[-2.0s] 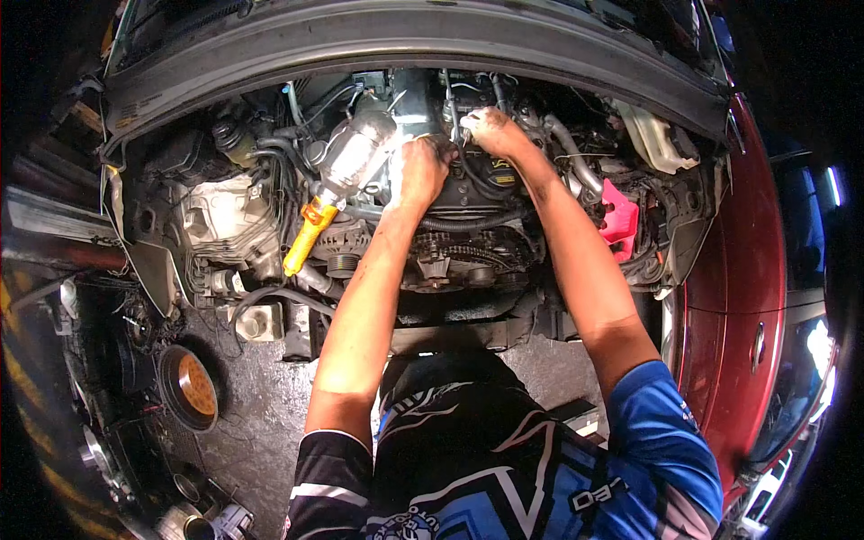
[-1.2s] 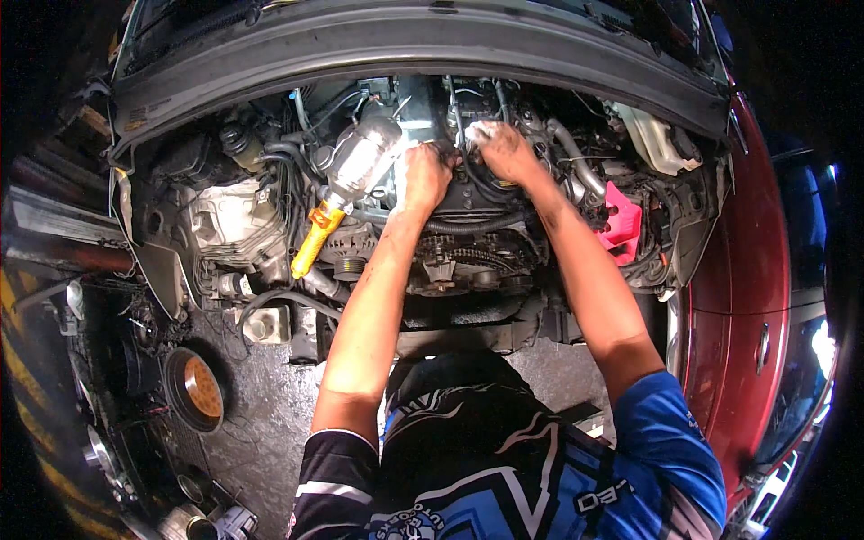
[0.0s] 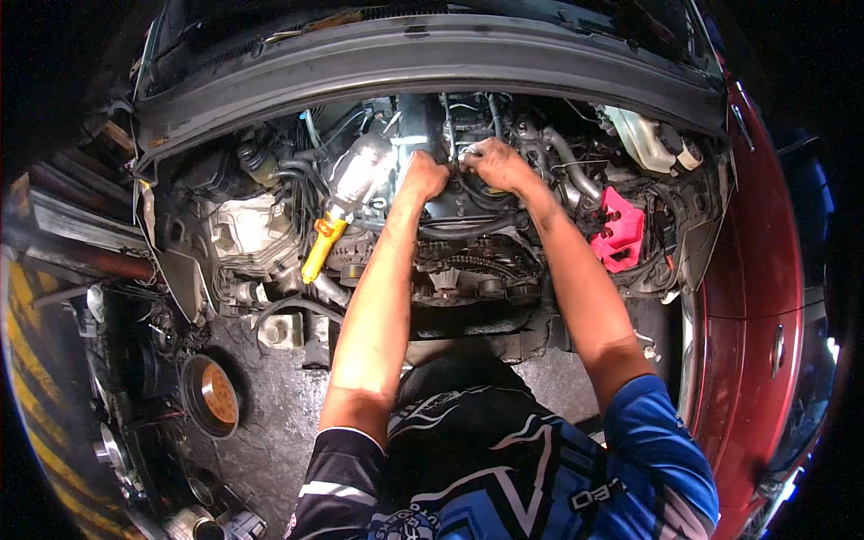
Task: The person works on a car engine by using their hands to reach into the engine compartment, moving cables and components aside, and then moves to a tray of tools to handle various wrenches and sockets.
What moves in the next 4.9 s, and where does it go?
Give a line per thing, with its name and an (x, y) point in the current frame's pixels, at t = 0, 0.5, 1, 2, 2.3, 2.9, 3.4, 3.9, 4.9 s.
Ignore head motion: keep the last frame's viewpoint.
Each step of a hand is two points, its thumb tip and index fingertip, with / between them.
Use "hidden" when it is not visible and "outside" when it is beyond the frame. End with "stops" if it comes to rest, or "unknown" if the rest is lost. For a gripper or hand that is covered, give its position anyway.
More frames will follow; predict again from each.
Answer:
left hand: (449, 169)/(428, 170) (445, 179)/(417, 183) (607, 227)/(595, 213) (609, 231)/(590, 218) (453, 169)/(437, 165) (460, 149)/(450, 146) (460, 150)/(448, 155) (456, 152)/(445, 155) (453, 134)/(443, 136)
right hand: (462, 164)/(467, 165) (483, 134)/(492, 131) (640, 308)/(632, 308) (641, 288)/(633, 284) (562, 168)/(552, 166) (455, 92)/(461, 100) (444, 93)/(455, 92) (440, 94)/(454, 90) (444, 100)/(456, 104)

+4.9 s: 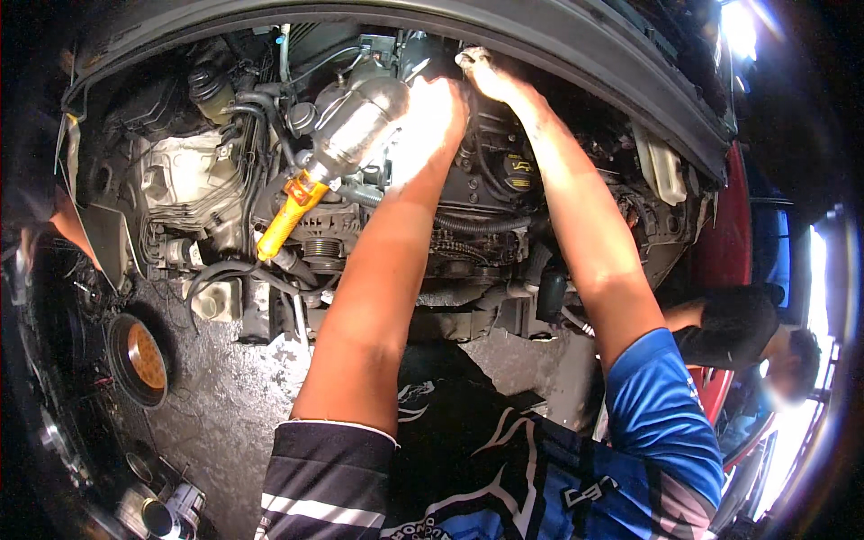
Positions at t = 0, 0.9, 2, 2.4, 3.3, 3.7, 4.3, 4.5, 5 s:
red and grey shop rag: hidden hidden (734, 58) (740, 121) (726, 228) (586, 342) (516, 326) (521, 307) (494, 280)
left hand: (459, 100)/(446, 99) (456, 97)/(446, 94) (429, 97)/(414, 91) (469, 141)/(455, 127) (256, 346)/(350, 246) (523, 364)/(509, 282) (522, 354)/(487, 304) (373, 385)/(478, 288) (499, 261)/(456, 283)
right hand: (455, 58)/(465, 66) (461, 74)/(463, 65) (611, 91)/(620, 78) (592, 68)/(594, 55) (730, 243)/(726, 223) (560, 314)/(553, 263) (504, 251)/(476, 235) (531, 239)/(498, 261) (526, 284)/(491, 276)

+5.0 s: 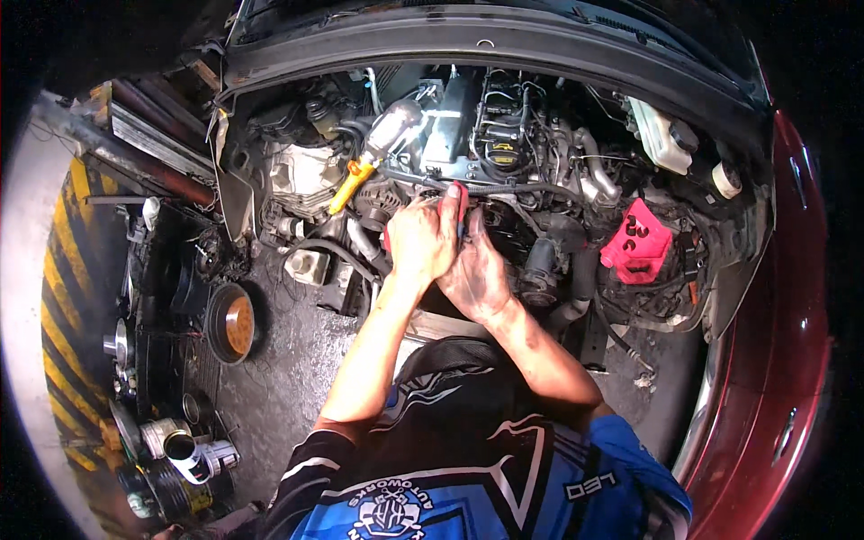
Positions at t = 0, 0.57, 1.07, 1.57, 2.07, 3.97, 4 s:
red and grey shop rag: (452, 209) (468, 226) (439, 261) (410, 241) (355, 253) (276, 10) (276, 10)
left hand: (454, 194)/(439, 224) (449, 271)/(451, 241) (449, 268)/(409, 229) (375, 225)/(386, 213) (391, 248)/(372, 228) (482, 114)/(483, 116) (490, 116)/(491, 120)
right hand: (479, 215)/(442, 200) (453, 235)/(449, 209) (439, 255)/(411, 238) (434, 269)/(414, 249) (422, 262)/(399, 241) (462, 284)/(465, 272) (473, 283)/(476, 272)

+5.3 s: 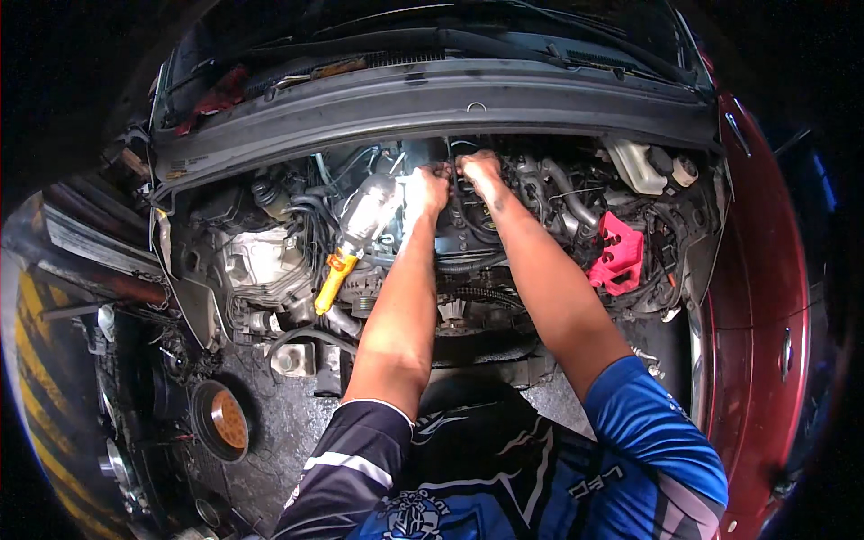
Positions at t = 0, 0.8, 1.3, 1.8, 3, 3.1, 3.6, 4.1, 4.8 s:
small C-shaped metal clip: (475, 107) (475, 107) (475, 107) (475, 107) (481, 105) (469, 103) (472, 157) (481, 130) hidden
left hand: (446, 168)/(446, 169) (423, 161)/(426, 163) (428, 164)/(430, 165) (445, 170)/(446, 171) (474, 169)/(460, 170) (464, 167)/(452, 169) (464, 170)/(452, 173) (472, 169)/(459, 171) (462, 167)/(455, 171)
right hand: (460, 164)/(459, 170) (521, 195)/(525, 196) (617, 250)/(620, 256) (627, 244)/(629, 242) (507, 104)/(487, 88) (502, 98)/(472, 88) (498, 162)/(481, 149) (488, 128)/(485, 118) (431, 107)/(437, 88)

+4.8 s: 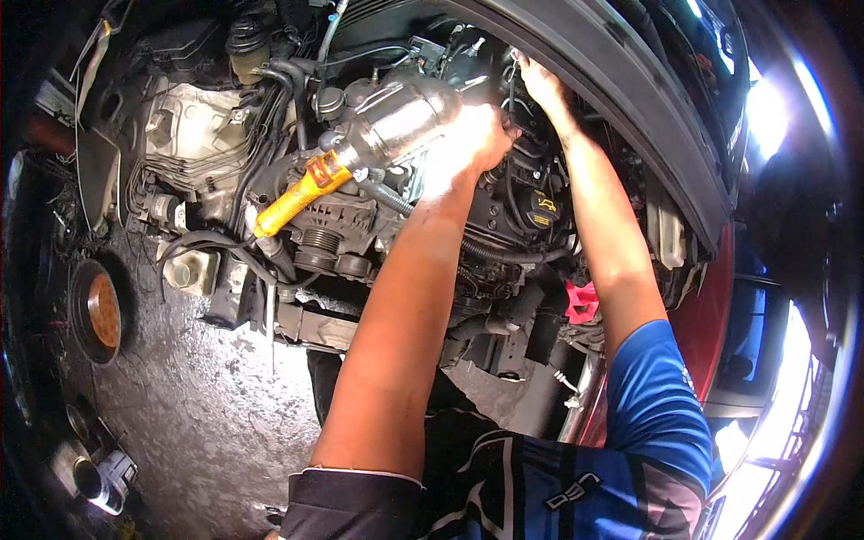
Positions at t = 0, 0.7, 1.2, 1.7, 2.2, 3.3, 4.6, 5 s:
left hand: (519, 133)/(503, 130) (523, 134)/(507, 133) (521, 132)/(504, 131) (512, 121)/(499, 124) (502, 77)/(501, 70) (502, 76)/(496, 73) stops
right hand: (511, 51)/(526, 38) (513, 52)/(522, 36) (509, 50)/(506, 48) (507, 49)/(502, 47) (551, 52)/(542, 42) (563, 61)/(552, 46) (554, 73)/(540, 55) (559, 76)/(540, 53)

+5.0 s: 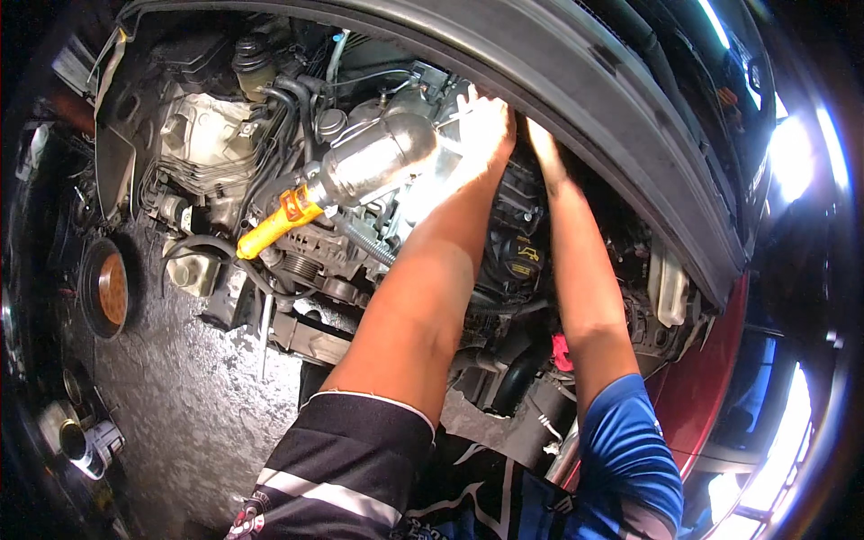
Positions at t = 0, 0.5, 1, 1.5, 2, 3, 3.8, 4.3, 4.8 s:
left hand: (505, 107)/(499, 106) (509, 108)/(503, 98) (503, 111)/(499, 92) (502, 104)/(499, 88) (502, 108)/(500, 91) (486, 99)/(479, 79) (508, 207)/(474, 173) (466, 243)/(441, 223) (488, 258)/(464, 243)
right hand: (572, 105)/(551, 80) (571, 110)/(560, 87) (584, 121)/(565, 102) (566, 116)/(548, 95) (569, 113)/(549, 95) (580, 316)/(585, 307) (593, 314)/(594, 314) (600, 295)/(595, 284) (544, 146)/(542, 134)

